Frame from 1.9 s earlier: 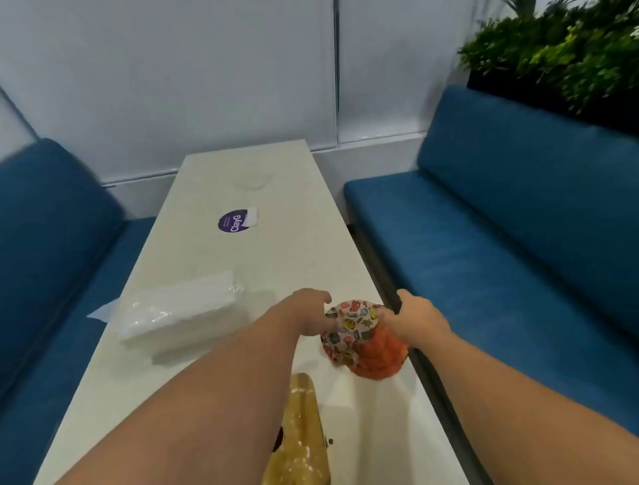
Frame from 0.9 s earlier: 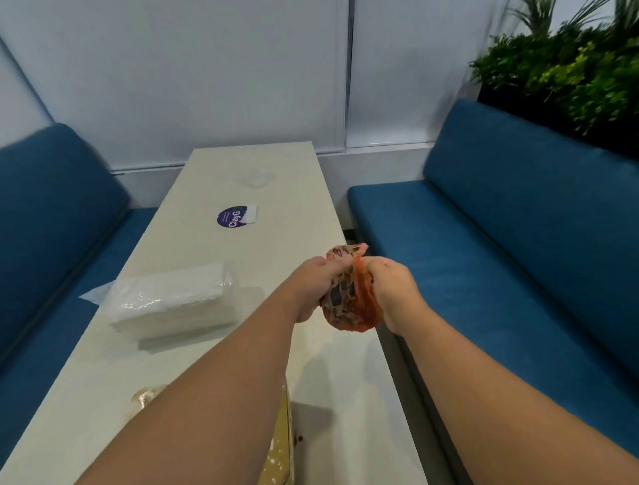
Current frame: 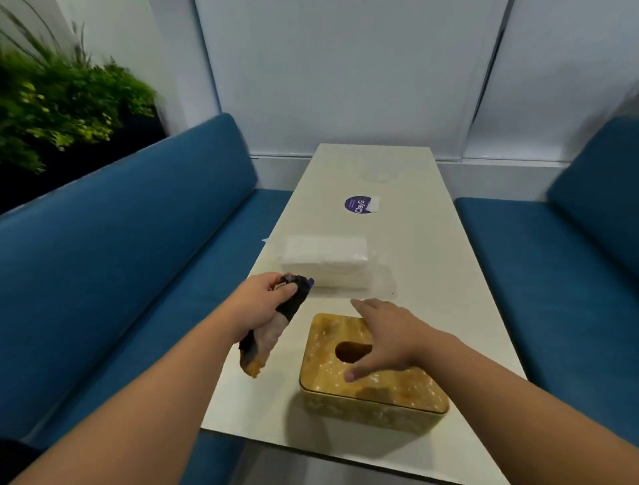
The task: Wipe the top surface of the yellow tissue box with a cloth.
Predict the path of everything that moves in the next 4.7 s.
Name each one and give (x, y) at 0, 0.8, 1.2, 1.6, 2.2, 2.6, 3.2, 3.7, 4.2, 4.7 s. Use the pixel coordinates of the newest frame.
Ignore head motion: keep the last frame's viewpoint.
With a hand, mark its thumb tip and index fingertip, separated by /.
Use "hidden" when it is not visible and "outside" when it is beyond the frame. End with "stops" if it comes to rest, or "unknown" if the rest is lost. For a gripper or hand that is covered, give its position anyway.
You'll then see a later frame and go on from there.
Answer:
orange and dark patterned cloth: (272, 324) (318, 317) (315, 317) (311, 322) (315, 335) (324, 336) (318, 326) (334, 325) (309, 340) (307, 362)
left hand: (296, 282)/(294, 293) (335, 309)/(327, 302) (328, 309)/(322, 301) (320, 317)/(316, 310) (324, 331)/(319, 325) (332, 329)/(326, 324) (327, 319)/(320, 311) (337, 324)/(343, 314) (307, 339)/(315, 333) (306, 360)/(314, 356)
right hand: (344, 377)/(351, 300) (349, 407)/(356, 319) stops

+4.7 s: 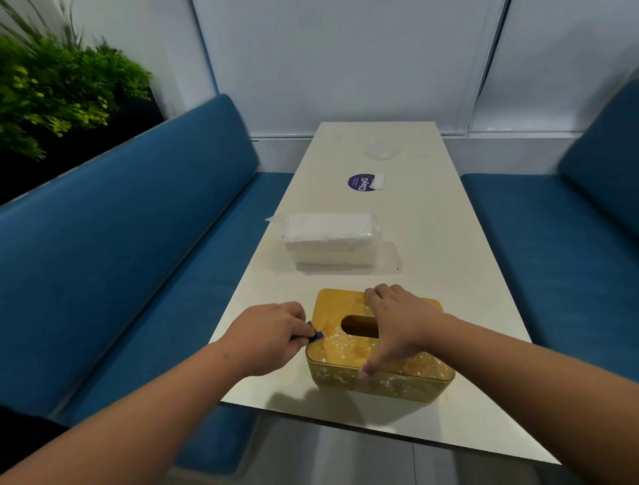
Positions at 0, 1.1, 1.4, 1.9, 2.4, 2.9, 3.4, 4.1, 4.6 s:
orange and dark patterned cloth: (315, 335) (328, 319) (342, 324) (333, 336) (337, 330) (349, 337) (327, 351) (329, 356) (342, 344)
left hand: (313, 333)/(321, 329) (327, 312)/(335, 312) (339, 317)/(348, 316) (329, 330)/(339, 330) (334, 324)/(343, 323) (344, 331)/(354, 328) (321, 342)/(330, 341) (325, 347)/(333, 346) (337, 338)/(347, 335)

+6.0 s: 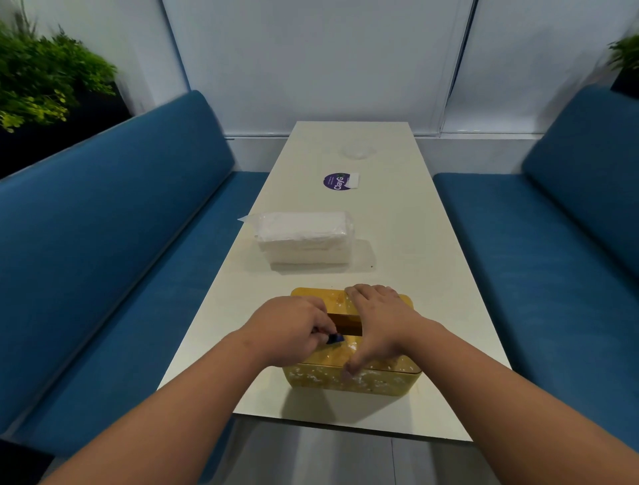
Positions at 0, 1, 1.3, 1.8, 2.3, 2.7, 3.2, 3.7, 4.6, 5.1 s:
orange and dark patterned cloth: (334, 338) (330, 361) (317, 359) (311, 347) (334, 295) (336, 296) (351, 308) (337, 302) (332, 294) (351, 293)
left hand: (331, 330)/(341, 328) (326, 355)/(340, 353) (314, 352)/(326, 349) (306, 341)/(318, 338) (332, 288)/(339, 286) (334, 288)/(340, 286) (349, 301)/(357, 300) (337, 297)/(339, 294) (337, 284)/(335, 283) (356, 286)/(352, 286)
right hand: (339, 373)/(344, 286) (340, 373)/(344, 286) (340, 374)/(344, 285) (340, 374)/(344, 285) (357, 370)/(360, 285) (357, 370)/(359, 284) (357, 369)/(359, 286) (358, 369)/(359, 285) (366, 372)/(369, 280) (370, 373)/(371, 286)

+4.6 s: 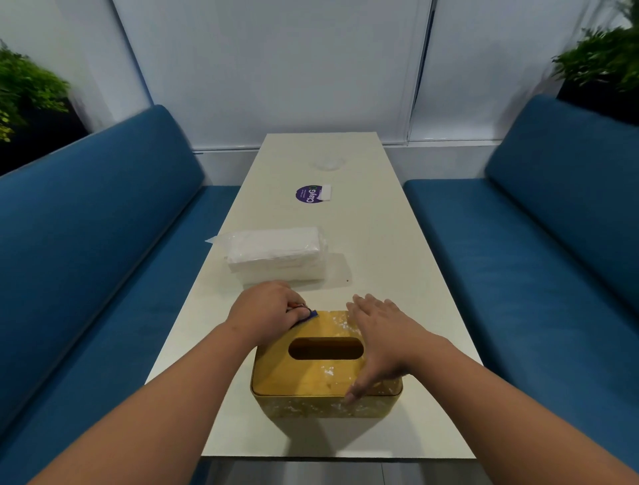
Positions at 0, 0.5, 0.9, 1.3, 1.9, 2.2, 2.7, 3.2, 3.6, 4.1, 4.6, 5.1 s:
orange and dark patterned cloth: (307, 316) (325, 313) (332, 321) (347, 320) (337, 328) (344, 327) (343, 316) (346, 329) (329, 323) (290, 326) (317, 364) (339, 365)
left hand: (311, 305)/(309, 304) (331, 306)/(327, 306) (333, 317)/(334, 312) (352, 320)/(352, 312) (336, 325)/(338, 318) (343, 324)/(347, 319) (346, 313)/(350, 309) (346, 328)/(351, 320) (330, 322)/(333, 314) (294, 324)/(294, 317) (321, 359)/(316, 358) (340, 358)/(335, 356)

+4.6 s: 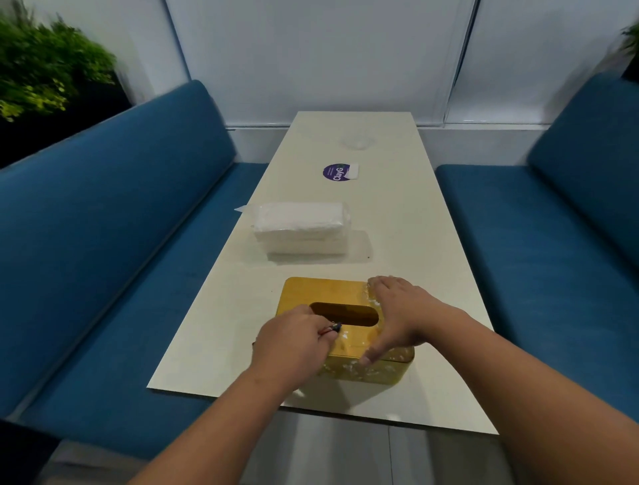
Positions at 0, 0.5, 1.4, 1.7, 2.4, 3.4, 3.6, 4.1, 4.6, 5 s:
orange and dark patterned cloth: (332, 327) (354, 330) (353, 346) (359, 349) (359, 348) (357, 336) (324, 330) (291, 319) (307, 293) (397, 303)
left hand: (337, 322)/(333, 322) (355, 322)/(351, 322) (354, 338)/(358, 333) (362, 344)/(370, 337) (365, 347)/(374, 342) (358, 330)/(361, 325) (326, 325)/(330, 323) (292, 312)/(299, 312) (310, 234)/(317, 236) (353, 216)/(405, 246)
right hand: (360, 362)/(365, 278) (362, 361)/(365, 278) (361, 361)/(366, 277) (362, 360)/(367, 277) (362, 361)/(367, 277) (373, 364)/(367, 276) (373, 364)/(367, 276) (375, 365)/(367, 279) (320, 258)/(331, 236) (354, 263)/(385, 249)

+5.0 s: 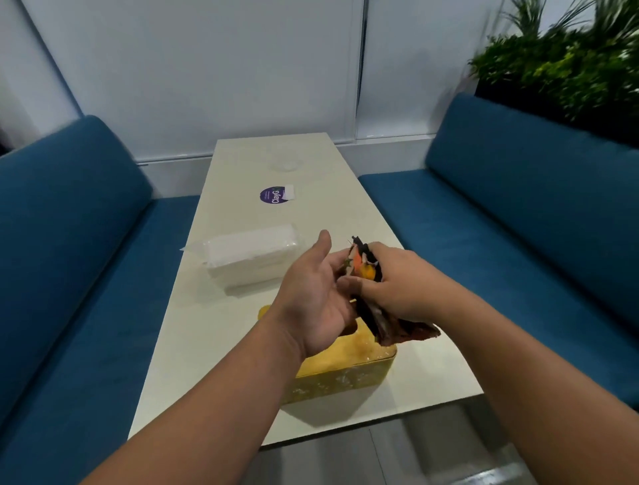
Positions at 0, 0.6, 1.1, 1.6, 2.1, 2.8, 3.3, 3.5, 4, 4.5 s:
orange and dark patterned cloth: (379, 305) (428, 306) (404, 302) (364, 297) (367, 301) (361, 304) (379, 295) (388, 305) (357, 306) (366, 306)
left hand: (329, 235)/(377, 253) (354, 356)/(324, 293) (353, 361)/(321, 294) (351, 362)/(319, 293) (350, 370)/(322, 294) stops
right hand: (336, 278)/(355, 259) (396, 280)/(389, 279) (369, 278)/(371, 283) (336, 285)/(334, 280) (340, 290)/(339, 284) (336, 293)/(333, 287) (356, 286)/(356, 280) (365, 295)/(365, 291) (337, 296)/(330, 291) (343, 297)/(339, 292)

